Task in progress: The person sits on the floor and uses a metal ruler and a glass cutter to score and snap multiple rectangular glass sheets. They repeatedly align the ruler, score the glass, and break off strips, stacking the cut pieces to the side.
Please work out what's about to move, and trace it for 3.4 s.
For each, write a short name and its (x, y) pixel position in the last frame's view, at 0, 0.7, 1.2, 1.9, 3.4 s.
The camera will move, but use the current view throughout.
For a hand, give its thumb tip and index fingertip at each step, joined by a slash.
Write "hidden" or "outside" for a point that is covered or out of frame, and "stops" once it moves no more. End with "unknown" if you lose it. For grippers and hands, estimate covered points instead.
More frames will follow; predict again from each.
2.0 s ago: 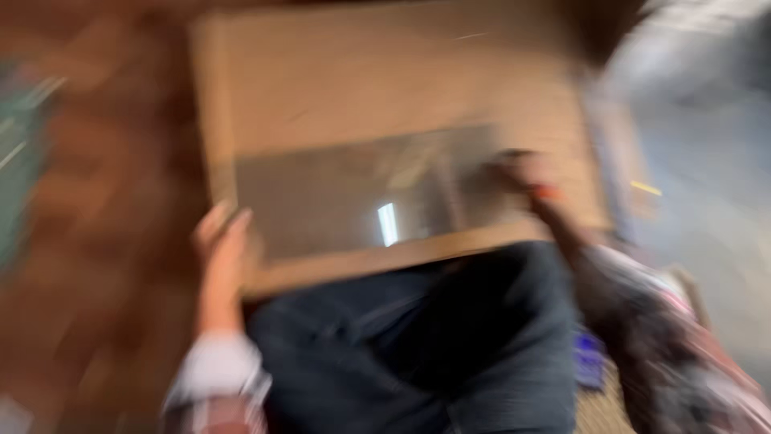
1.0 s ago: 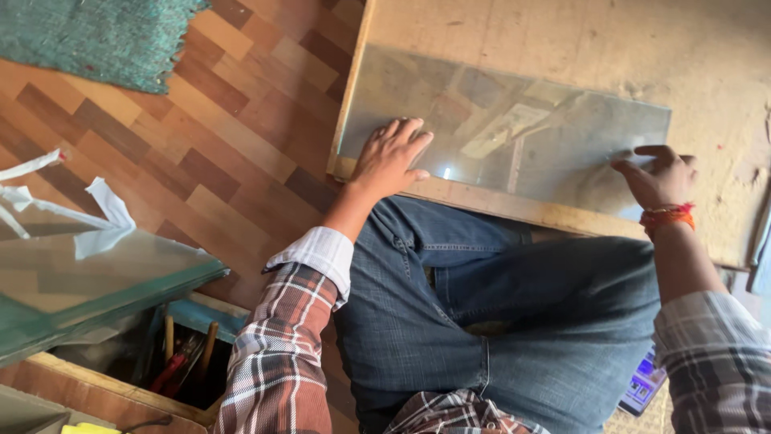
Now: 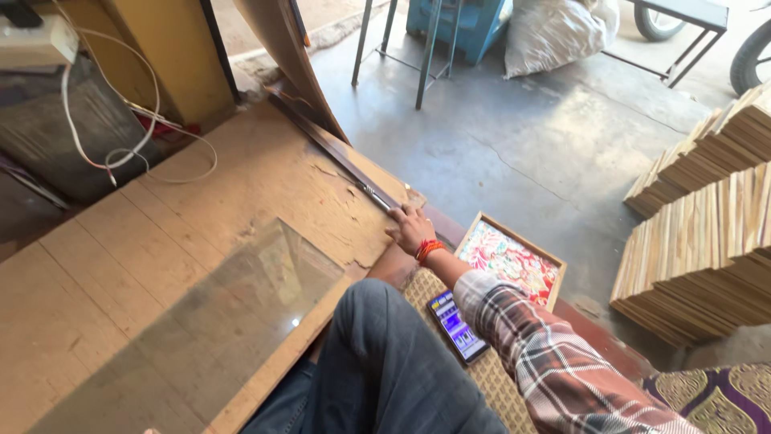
long dark metal ruler: (331, 151) (332, 162) (324, 176) (151, 348) (164, 362)
silver pen-shaped glass cutter: (378, 200) (378, 200) (378, 200) (378, 200) (367, 222)
left hand: (193, 406)/(170, 384) (205, 386)/(184, 372) (202, 395)/(178, 381) (196, 375)/(150, 356) (230, 415)/(177, 357)
right hand: (388, 231)/(389, 210) (392, 232)/(386, 210) (377, 243)/(374, 218) (248, 420)/(246, 409) (353, 234)/(344, 222)

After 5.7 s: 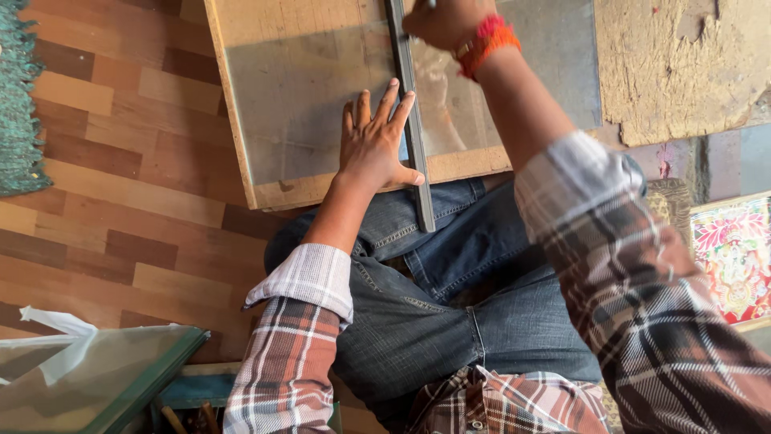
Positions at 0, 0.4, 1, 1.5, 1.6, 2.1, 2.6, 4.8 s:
long dark metal ruler: (410, 102) (406, 91) (383, 10) outside stops
silver pen-shaped glass cutter: (430, 5) (448, 191) (522, 217) (541, 244) (481, 281) (459, 257) (509, 196) (642, 201)
clear rectangular glass sheet: (416, 90) (416, 90) (416, 90) (434, 108) (430, 119) (426, 117) (511, 82) (511, 82)
left hand: (417, 188)/(409, 90) (415, 187)/(408, 93) (429, 183)/(413, 120) (439, 197)/(423, 147) (437, 196)/(419, 153) (425, 191)/(410, 161) (440, 188)/(420, 175) unknown
right hand: (409, 34)/(420, 25) (434, 178)/(439, 167) (480, 206)/(489, 182) (511, 205)/(483, 209) (477, 203)/(453, 214) (462, 176)/(441, 188) (460, 151)/(456, 143) (566, 172)/(546, 155)

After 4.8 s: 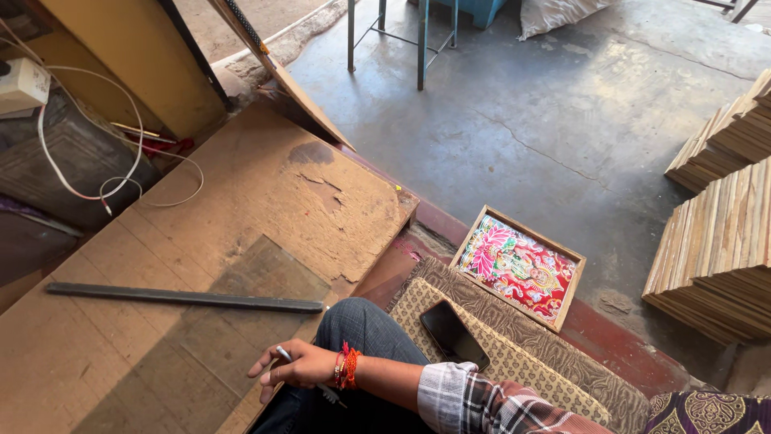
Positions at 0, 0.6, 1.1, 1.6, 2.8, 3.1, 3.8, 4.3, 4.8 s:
long dark metal ruler: (184, 298) (184, 298) (184, 298) (184, 298) (177, 306) (186, 307) (191, 305) (230, 314) (221, 367)
silver pen-shaped glass cutter: (299, 368) (297, 375) (289, 379) (260, 287) hidden hidden hidden hidden outside
clear rectangular glass sheet: (247, 313) (247, 313) (247, 313) (247, 313) (223, 354) (220, 353) (192, 411) outside outside
right hand: (264, 379)/(253, 375) (261, 386)/(250, 382) (255, 389)/(244, 384) (253, 318)/(245, 297) (266, 349)/(267, 324) (276, 351)/(278, 326) (294, 339)/(280, 320) (256, 388)/(247, 361) outside/(221, 433)

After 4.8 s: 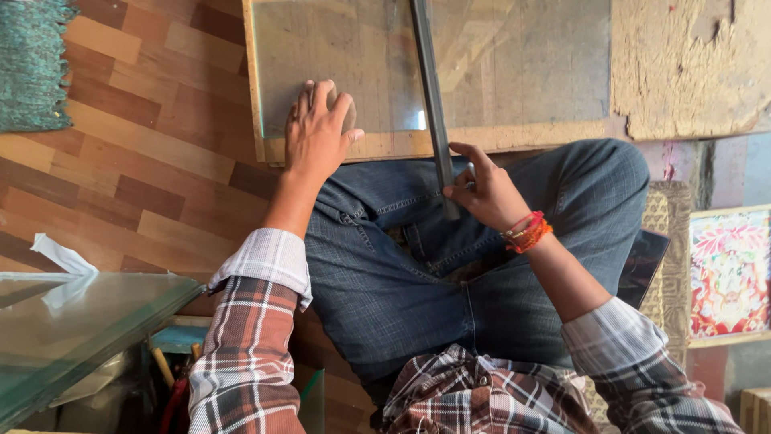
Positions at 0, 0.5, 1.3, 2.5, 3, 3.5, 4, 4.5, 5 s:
long dark metal ruler: (429, 82) (423, 77) (429, 92) (421, 70) (419, 80) (421, 86) (424, 91) (497, 67) (497, 67)
silver pen-shaped glass cutter: (467, 187) (450, 177) (475, 130) hidden hidden (452, 38) (458, 133) (550, 92) (490, 52)
clear rectangular glass sheet: (341, 66) (346, 72) (346, 72) (346, 72) (346, 72) (346, 72) (346, 72) (353, 89) (351, 67)
left hand: (363, 132)/(346, 102) (434, 117)/(414, 44) (429, 146)/(423, 57) (432, 141)/(427, 50) (428, 134)/(425, 47) (431, 137)/(427, 50) (431, 136)/(421, 50) (427, 169)/(432, 107) (437, 146)/(432, 108)
right hand: (447, 192)/(453, 148) (431, 188)/(435, 162) (496, 122)/(475, 115) unknown

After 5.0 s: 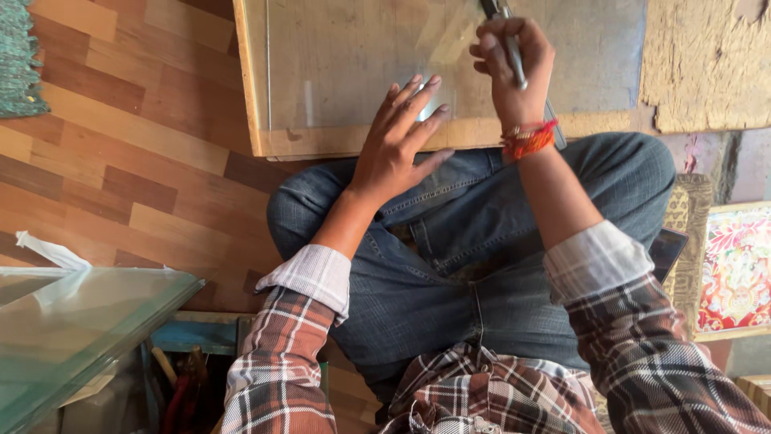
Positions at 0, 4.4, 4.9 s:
long dark metal ruler: (500, 18) (513, 61) (483, 50)
silver pen-shaped glass cutter: (510, 46) (569, 121) (544, 129)
left hand: (450, 151)/(446, 112) (383, 75)/(382, 30) (431, 62)/(412, 8)
right hand: (488, 37)/(492, 35) (544, 145)/(562, 130) (519, 149)/(538, 133)

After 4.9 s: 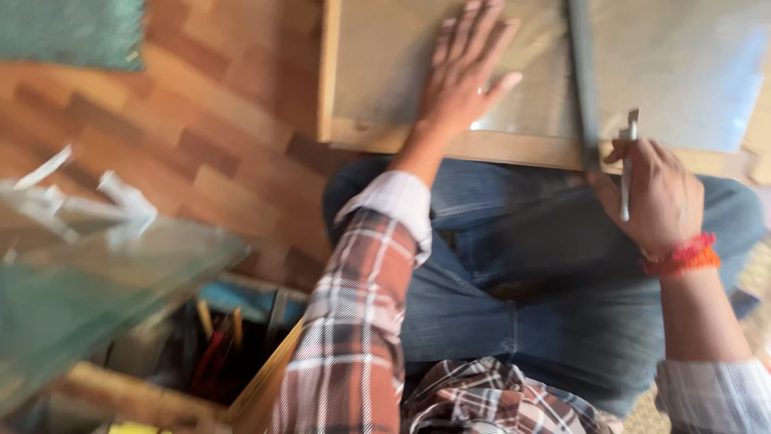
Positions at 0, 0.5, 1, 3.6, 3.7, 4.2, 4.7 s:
long dark metal ruler: (582, 72) (588, 71) (588, 71) (525, 60) (523, 64) (534, 72) (629, 95)
silver pen-shaped glass cutter: (629, 163) (758, 113) (722, 124) (577, 12) (551, 113) (518, 190) (643, 226)
clear rectangular glass sheet: (548, 66) (519, 64) (530, 67) (533, 66) (533, 66) (533, 66) (530, 90)
left hand: (516, 75)/(509, 18) (513, 75)/(510, 17) (506, 78)/(504, 18) (508, 144)/(527, 29) (506, 140)/(527, 27) (517, 119)/(519, 20) (501, 178)/(519, 92)
right hand: (596, 180)/(621, 166) (685, 154)/(746, 121) (648, 148)/(699, 134) (539, 36)/(555, 42) (531, 108)/(540, 111) (505, 177)/(529, 159) (641, 178)/(593, 184)

